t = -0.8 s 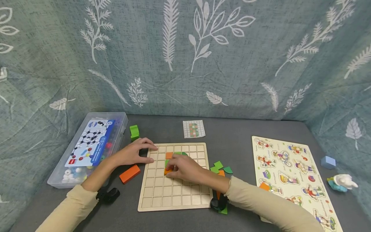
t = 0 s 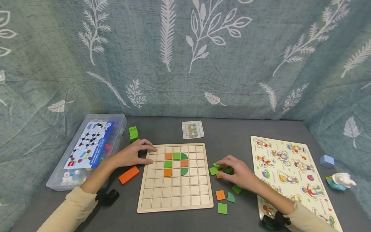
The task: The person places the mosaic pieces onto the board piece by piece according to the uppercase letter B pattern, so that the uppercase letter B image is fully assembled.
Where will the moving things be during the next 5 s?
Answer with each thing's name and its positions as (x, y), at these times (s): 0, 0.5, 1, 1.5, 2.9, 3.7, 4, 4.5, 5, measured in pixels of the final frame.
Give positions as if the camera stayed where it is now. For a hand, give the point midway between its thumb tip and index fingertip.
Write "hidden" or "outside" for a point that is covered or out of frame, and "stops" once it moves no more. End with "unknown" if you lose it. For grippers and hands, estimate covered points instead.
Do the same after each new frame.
light green square tile: (216, 165) (216, 165) (216, 165) (217, 165) (203, 163) (175, 172) stops
right hand: (207, 168) (218, 168) (211, 163) (209, 163) (196, 163) (169, 173) (169, 173) (199, 170) (216, 171)

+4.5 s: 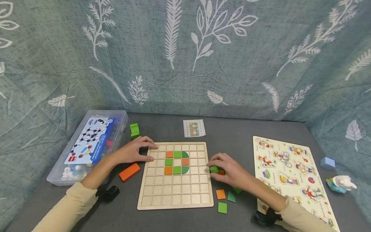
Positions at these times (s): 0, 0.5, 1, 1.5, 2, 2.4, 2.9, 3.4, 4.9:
light green square tile: (214, 169) (214, 169) (214, 169) (214, 170) (206, 166) (172, 177) (167, 179) stops
right hand: (200, 169) (218, 171) (209, 170) (205, 168) (196, 166) (165, 177) (160, 180) (160, 182) (212, 171)

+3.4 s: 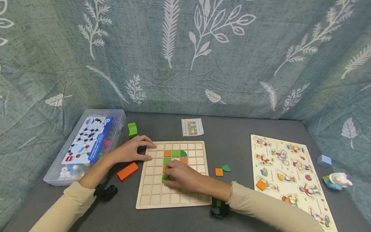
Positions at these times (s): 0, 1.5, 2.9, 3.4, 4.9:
orange square tile: (219, 172) (219, 172) (205, 174) (193, 176) (176, 178)
right hand: (158, 181) (210, 170) (198, 174) (186, 175) (199, 170)

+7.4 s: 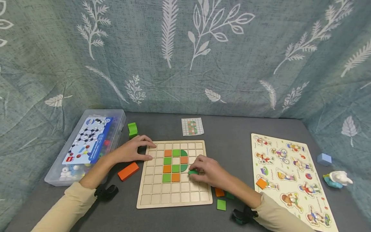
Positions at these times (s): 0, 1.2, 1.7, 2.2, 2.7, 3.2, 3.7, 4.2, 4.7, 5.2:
dark green quarter-circle tile: (192, 172) (183, 176) stops
orange square tile: (220, 192) (220, 192) (220, 192) (220, 192) (220, 192) (219, 191) (219, 191) (201, 184) (167, 186) (165, 188)
right hand: (183, 173) (174, 175) (175, 177) (204, 173) (212, 188) (212, 191) (212, 191) (194, 185) (161, 187) (160, 188)

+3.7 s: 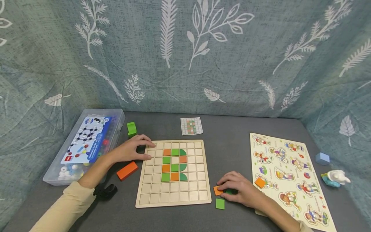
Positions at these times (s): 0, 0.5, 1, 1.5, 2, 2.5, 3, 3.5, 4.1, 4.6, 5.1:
orange square tile: (218, 190) (200, 184) (166, 186) stops
light green square tile: (220, 204) (220, 204) (220, 204) (220, 204) (220, 204) (220, 204) (219, 204) (219, 204) (220, 202) (229, 179) (229, 174)
right hand: (211, 191) (192, 184) (160, 186) (159, 188) (163, 187) (207, 201) (210, 204) (210, 206) (211, 203) (220, 182) (220, 177)

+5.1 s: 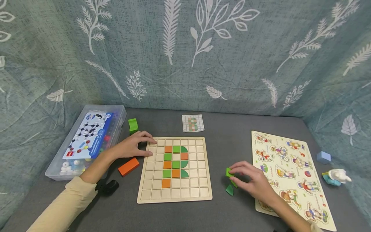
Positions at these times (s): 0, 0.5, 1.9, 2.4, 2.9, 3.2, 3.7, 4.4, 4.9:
light green square tile: (230, 172) (203, 180) (165, 194) stops
orange square tile: (261, 180) (261, 180) (261, 180) (261, 180) (261, 180) (261, 180) (261, 180) (257, 179) (191, 189)
right hand: (221, 175) (195, 181) (159, 195) (178, 190) (243, 175) (250, 177) (250, 181) (246, 181) (185, 190)

